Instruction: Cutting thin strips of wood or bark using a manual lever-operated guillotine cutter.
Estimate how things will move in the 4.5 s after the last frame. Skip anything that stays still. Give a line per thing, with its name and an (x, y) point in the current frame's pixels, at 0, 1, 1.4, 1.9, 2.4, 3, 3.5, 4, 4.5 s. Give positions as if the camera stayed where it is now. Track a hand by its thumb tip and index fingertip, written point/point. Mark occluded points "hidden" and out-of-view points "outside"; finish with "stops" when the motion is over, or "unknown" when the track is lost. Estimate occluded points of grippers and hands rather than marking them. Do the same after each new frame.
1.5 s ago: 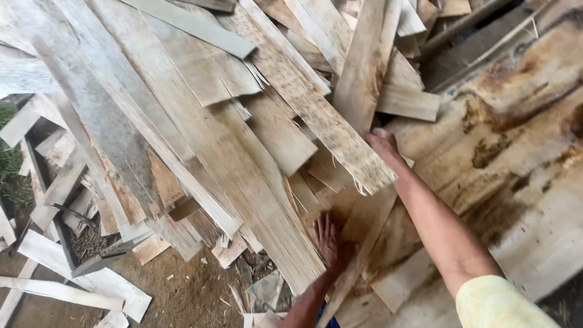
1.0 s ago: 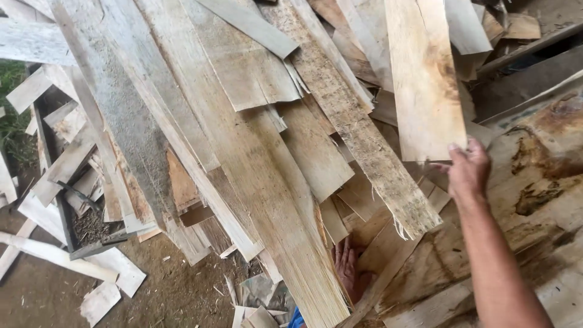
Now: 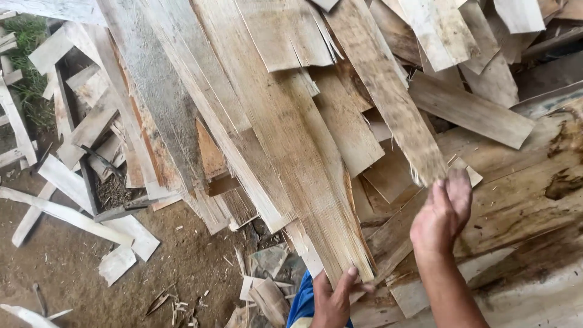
long speckled veneer strip: (387, 87) (377, 21) (377, 21) (377, 21) (377, 21) (377, 21) (377, 21) (377, 21) hidden
long tapered veneer sheet: (287, 128) (270, 112) (216, 73) (216, 73) (216, 73) (216, 73) (216, 73) (216, 73) hidden
short tan veneer sheet: (390, 173) (390, 173) (390, 173) (371, 144) (357, 144) (399, 148) stops
narrow veneer strip with dark end: (401, 237) (401, 237) (401, 237) (401, 237) (401, 237) (431, 203) (475, 270) outside outside
left hand: (350, 263)/(356, 259) (285, 231)/(305, 253) (270, 193)/(274, 183) (311, 169)/(315, 171) (288, 167)/(283, 173) (356, 217)/(353, 203) (368, 234)/(365, 206) (354, 280)/(357, 273) outside
right hand: (442, 183)/(461, 170) (320, 203)/(340, 180) (325, 182)/(337, 164) (380, 158)/(375, 155) (356, 163)/(356, 160) (367, 264)/(374, 254) (378, 303)/(378, 296) outside outside

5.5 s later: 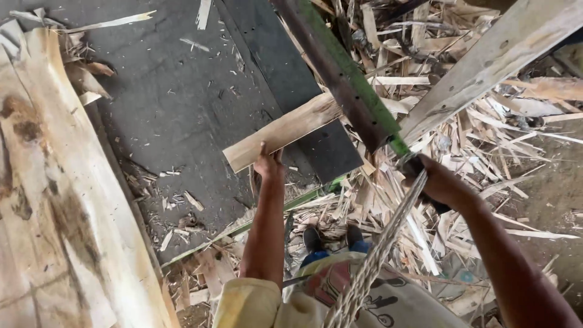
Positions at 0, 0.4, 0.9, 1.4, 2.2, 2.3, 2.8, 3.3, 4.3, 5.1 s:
narrow veneer strip with dark end: (282, 132) (287, 118) (281, 127) (286, 113) (277, 142) (275, 145) (314, 114) (321, 107) (315, 113) (314, 176)
green guillotine blade lever: (342, 77) (355, 73) (336, 92) (355, 83) (358, 85) (358, 87) (364, 83) (355, 98) (342, 102) (344, 104)
left hand: (263, 140)/(260, 140) (265, 129)/(266, 131) (262, 137)/(262, 140) (272, 132)/(272, 126) (268, 173)/(274, 168) (254, 181)/(264, 169) (316, 152)/(308, 143) (324, 135)/(316, 131) (316, 138)/(311, 133) (313, 206)/(306, 199)
right hand: (403, 183)/(409, 175) (413, 179)/(416, 169) (384, 193)/(389, 181) (407, 186)/(415, 175) (406, 187)/(414, 177) (407, 187)/(414, 178) (420, 183)/(423, 163) (409, 189)/(411, 166) (395, 202)/(398, 187) (399, 200)/(402, 189)

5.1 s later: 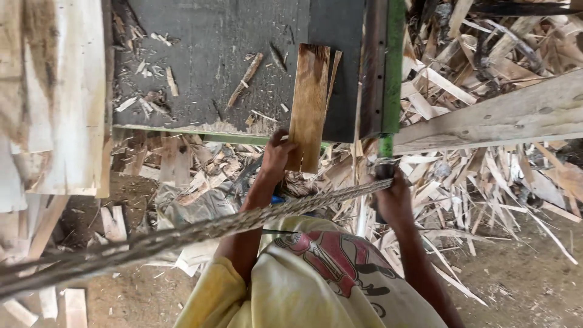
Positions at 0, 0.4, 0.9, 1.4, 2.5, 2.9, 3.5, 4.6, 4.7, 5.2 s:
narrow veneer strip with dark end: (309, 108) (281, 123) (197, 150) (182, 135) (170, 71) (115, 79) (140, 80) hidden hidden hidden
green guillotine blade lever: (383, 68) (401, 4) (401, 4) (401, 4) (401, 4) hidden hidden hidden hidden hidden
thin veneer sliver: (333, 75) (306, 74) (231, 102) (236, 89) (243, 60) (279, 52) (282, 87) (246, 86) stops
large stained veneer sheet: (50, 73) (50, 73) (50, 73) (50, 73) (50, 73) (50, 73) (50, 73) outside outside (64, 6)
left hand: (295, 144)/(293, 135) (262, 171)/(260, 158) (203, 178)/(206, 165) (188, 157)/(189, 150) (176, 100)/(176, 97) (141, 83)/(141, 85) (145, 83)/(141, 83) (119, 159)/(85, 174) (134, 143)/(101, 145) (183, 137)/(142, 108)
right hand: (370, 179)/(379, 174) (333, 163)/(327, 152) (224, 130)/(227, 133) (217, 121)/(218, 123) (224, 72)/(224, 74) (269, 47)/(268, 48) (276, 96)/(274, 98) (179, 83)/(195, 78) (180, 83)/(197, 81) (164, 79)/(179, 81)

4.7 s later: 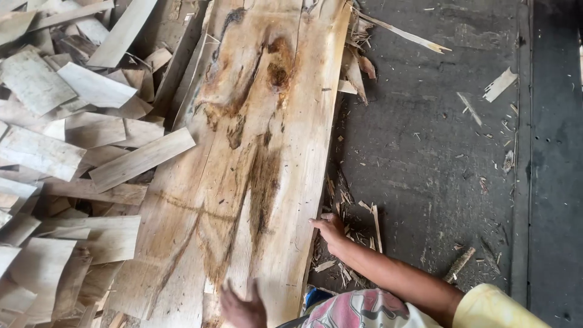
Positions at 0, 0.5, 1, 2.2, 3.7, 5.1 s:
large stained veneer sheet: (251, 164) (249, 172) (245, 175) (255, 168) (241, 195) (316, 187)
left hand: (258, 279)/(228, 278) (313, 285)/(278, 250) (328, 286)/(301, 248) (335, 260)/(309, 226) (162, 304)/(156, 306) (269, 250)/(244, 237)
right hand: (309, 220)/(321, 215) (297, 219)/(306, 217) (322, 214)/(328, 217) (333, 223)/(337, 208) (311, 206)/(316, 191) (306, 202)/(313, 183)

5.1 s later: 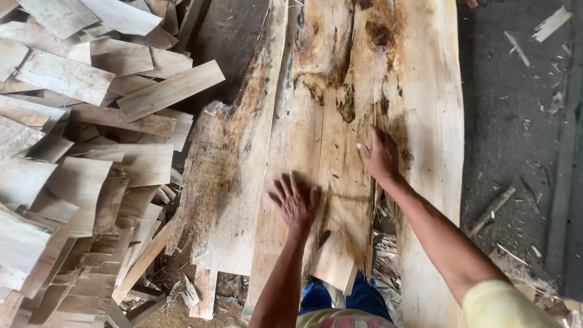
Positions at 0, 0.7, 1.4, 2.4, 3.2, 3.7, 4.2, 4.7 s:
large stained veneer sheet: (373, 128) (326, 119) stops
irregular knotty veneer piece: (323, 41) (326, 30) (330, 16) (375, 151) outside outside outside outside
left hand: (315, 188)/(288, 173) (313, 192)/(286, 177) (312, 193)/(285, 179) (339, 196)/(330, 186) (510, 262)/(498, 252) (531, 264)/(515, 247) (525, 225)/(507, 217) (533, 224)/(517, 220)
right hand: (358, 143)/(371, 123) (337, 69)/(340, 70) (336, 52)/(334, 45) (412, 212)/(413, 214) outside outside outside outside

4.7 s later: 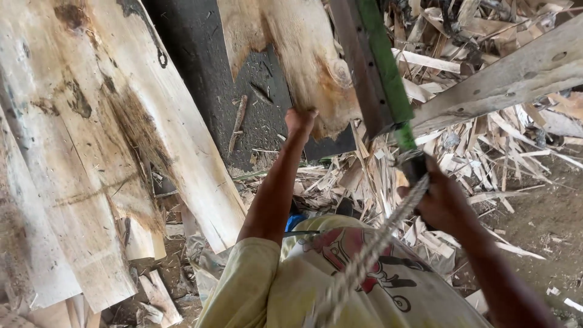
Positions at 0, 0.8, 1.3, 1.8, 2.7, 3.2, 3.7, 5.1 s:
green guillotine blade lever: (372, 64) (356, 68) (357, 60) (363, 67) (359, 77) (356, 74) (350, 81) (354, 71)
irregular knotty veneer piece: (301, 55) (284, 67) (277, 59) (278, 82) (303, 87) (304, 80) (304, 80) (286, 97)
left hand: (316, 111)/(309, 114) (301, 132)/(290, 126) (326, 136)/(303, 112) (273, 156)/(273, 144) (301, 149)/(282, 125) (300, 133)/(285, 110) (296, 124)/(288, 105) (285, 149)/(276, 138)
right hand: (402, 189)/(413, 161) (377, 191)/(389, 170) (387, 189)/(392, 173) (391, 194)/(395, 176) (391, 188)/(396, 168) (386, 191)/(395, 173) (378, 190)/(386, 174) (381, 193)/(386, 176)

